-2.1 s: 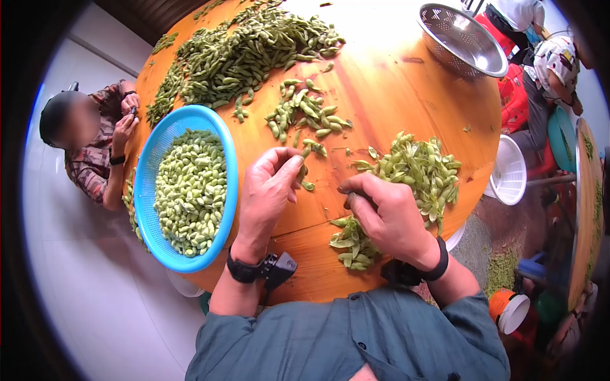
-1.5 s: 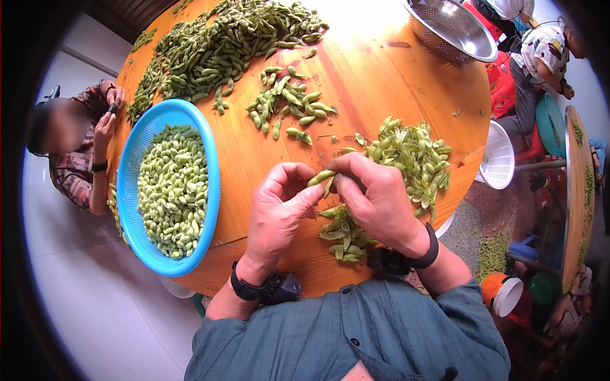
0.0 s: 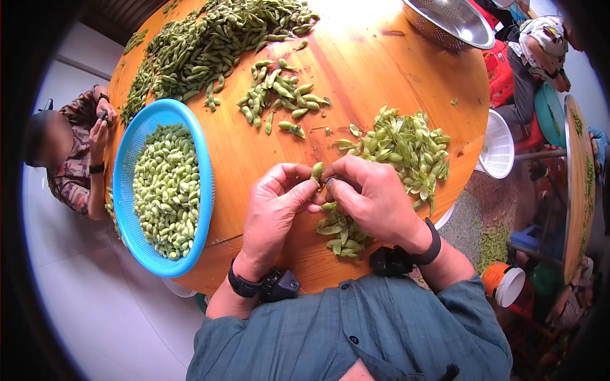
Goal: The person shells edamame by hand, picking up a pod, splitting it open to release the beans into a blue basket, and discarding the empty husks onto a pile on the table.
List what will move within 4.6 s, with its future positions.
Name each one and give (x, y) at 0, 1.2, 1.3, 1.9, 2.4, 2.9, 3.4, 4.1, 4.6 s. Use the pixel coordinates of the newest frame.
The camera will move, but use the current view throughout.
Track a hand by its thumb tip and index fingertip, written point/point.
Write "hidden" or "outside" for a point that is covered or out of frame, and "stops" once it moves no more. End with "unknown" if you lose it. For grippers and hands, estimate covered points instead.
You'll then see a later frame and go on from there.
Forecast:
green edamame pod: (317, 172) (323, 179) (323, 179) (326, 182) (324, 186) (323, 184) (321, 183) (323, 188) (322, 181)
left hand: (310, 181)/(313, 171) (322, 191)/(320, 184) (322, 190)/(319, 184) (324, 196)/(315, 190) (332, 200)/(319, 193) (326, 193)/(319, 191) (311, 176)/(316, 189) (303, 171)/(320, 189) (311, 168)/(334, 195)
right hand: (338, 182)/(332, 178) (340, 185)/(336, 185) (341, 186)/(337, 185) (339, 183)/(335, 180) (337, 182)/(335, 183) (335, 185)/(340, 187) (341, 185)/(338, 183) (327, 190)/(329, 178) (328, 193)/(341, 191)

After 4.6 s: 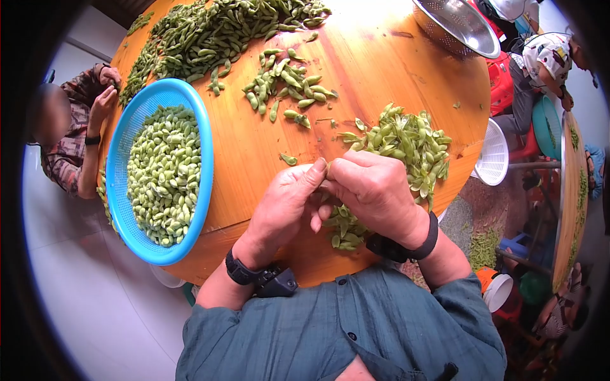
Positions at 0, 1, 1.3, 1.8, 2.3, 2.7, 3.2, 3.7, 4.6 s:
green edamame pod: (327, 170) (329, 172) (332, 171) (332, 158) (331, 163) (330, 164) (329, 165) hidden hidden
green edamame pod: (302, 120) (302, 120) (302, 120) (302, 120) (302, 120) (306, 125) (306, 141) (321, 164) (319, 178)
small black-handled knife: hidden (364, 207) (364, 177) hidden hidden hidden hidden hidden hidden
left hand: (317, 157)/(338, 186) (321, 166)/(327, 172) (314, 165)/(323, 173) (324, 166)/(329, 171) (287, 124)/(299, 118) (300, 132)/(293, 128) (288, 142)/(291, 142) (313, 169)/(314, 162) (312, 181)/(314, 174)
right hand: (333, 183)/(346, 182) (337, 171)/(339, 162) (333, 179)/(333, 158) (339, 175)/(350, 176) (339, 173)/(336, 154) (338, 160)/(328, 120) (350, 161)/(338, 144) (341, 164)/(336, 154) (338, 188)/(331, 168)

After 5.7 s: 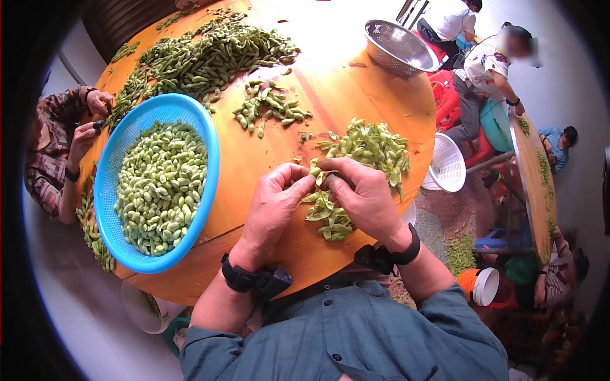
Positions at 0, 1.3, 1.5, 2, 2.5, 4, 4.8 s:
left hand: (313, 176)/(316, 178) (307, 175)/(312, 178) (308, 172)/(307, 173) (295, 166)/(303, 173) (315, 179)/(313, 179) (303, 169)/(303, 167) (322, 190)/(316, 194)
right hand: (332, 178)/(323, 168) (324, 173)/(322, 173) (323, 170)/(321, 169) (324, 186)/(325, 184) (324, 176)/(320, 171) (318, 167)/(317, 175) (325, 172)/(326, 167)

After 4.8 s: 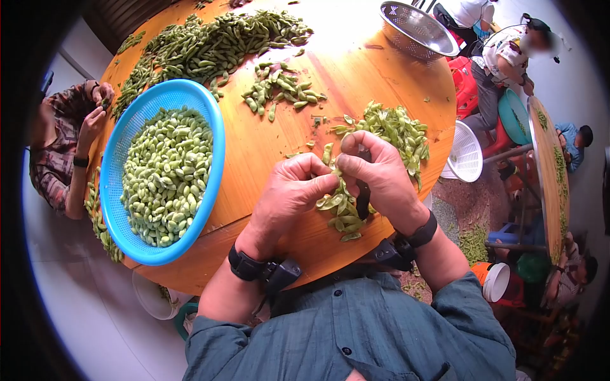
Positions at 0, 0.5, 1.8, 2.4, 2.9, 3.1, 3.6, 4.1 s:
small black-handled knife: (363, 198) (361, 199) (366, 197) (364, 197) (369, 197) (376, 197) hidden hidden
left hand: (336, 178)/(329, 182) (334, 168)/(332, 173) (332, 161)/(327, 171) (327, 159)/(329, 173) (332, 167)/(336, 172) (328, 165)/(331, 174) (156, 160)/(156, 150) (300, 110)/(308, 92)
right hand: (339, 159)/(341, 153) (343, 153)/(345, 147) (340, 166)/(339, 145) (344, 171)/(338, 161) (347, 169)/(346, 163) (350, 173)/(351, 163) (381, 140)/(377, 123) (365, 143)/(362, 130)

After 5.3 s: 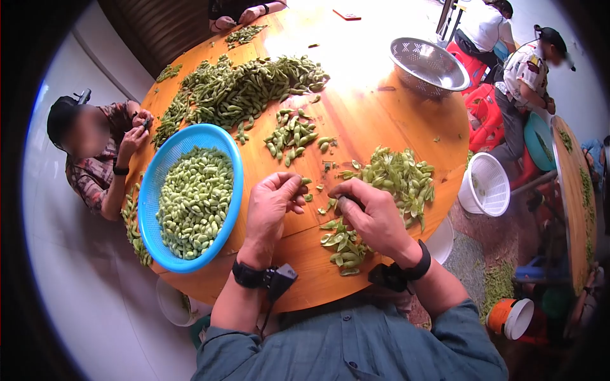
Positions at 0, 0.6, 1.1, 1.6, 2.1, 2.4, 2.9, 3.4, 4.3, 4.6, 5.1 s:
green edamame pod: (304, 181) (325, 206) (325, 213) (328, 211) (327, 213) (325, 208) (316, 199) (319, 200) hidden hidden hidden
green edamame pod: hidden hidden hidden hidden hidden hidden hidden hidden hidden (304, 165) (324, 206)
left hand: (296, 177)/(300, 181) (321, 212)/(321, 209) (318, 213)/(318, 212) (325, 213)/(323, 206) (326, 216)/(325, 215) (323, 211)/(319, 210) (312, 199)/(318, 207) (312, 198)/(319, 210) (301, 151)/(296, 151) (298, 161)/(305, 164) (319, 203)/(319, 202)
right hand: (342, 200)/(335, 193) (333, 209)/(332, 204) (331, 214)/(331, 212) (336, 212)/(333, 213) (333, 214)/(331, 216) (333, 207)/(331, 211) (319, 201)/(323, 199) (325, 203)/(327, 198) (358, 198)/(354, 192) (344, 191)/(337, 183) (335, 204)/(329, 195)

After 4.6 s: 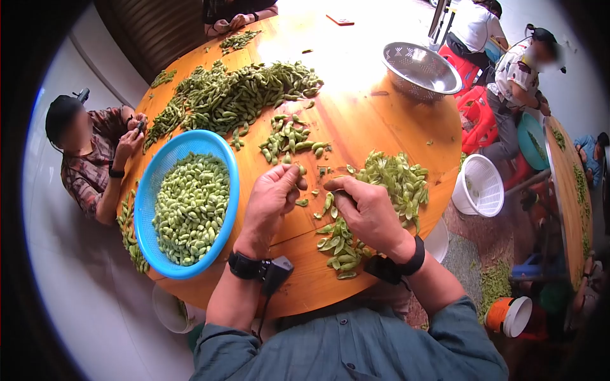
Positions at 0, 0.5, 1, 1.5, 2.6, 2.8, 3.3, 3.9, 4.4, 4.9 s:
green edamame pod: (299, 170) (320, 210) (321, 210) (327, 210) (316, 213) (317, 211) (320, 213) hidden hidden hidden
green edamame pod: (319, 152) (319, 152) (319, 152) (319, 152) (319, 152) (319, 152) (319, 152) (318, 170) (317, 189) (323, 208)
left hand: (294, 166)/(301, 169) (315, 207)/(315, 206) (318, 214)/(314, 215) (323, 213)/(319, 205) (310, 200)/(318, 214) (314, 202)/(323, 218) (306, 200)/(318, 210) (321, 150)/(313, 149) (310, 182)/(316, 186) (319, 209)/(318, 208)
right hand: (340, 195)/(332, 187) (331, 208)/(325, 199) (331, 212)/(329, 210) (337, 210)/(334, 211) (324, 214)/(326, 208) (325, 214)/(328, 210) (331, 208)/(332, 205) (359, 199)/(354, 193) (345, 195)/(339, 187) (332, 209)/(328, 204)

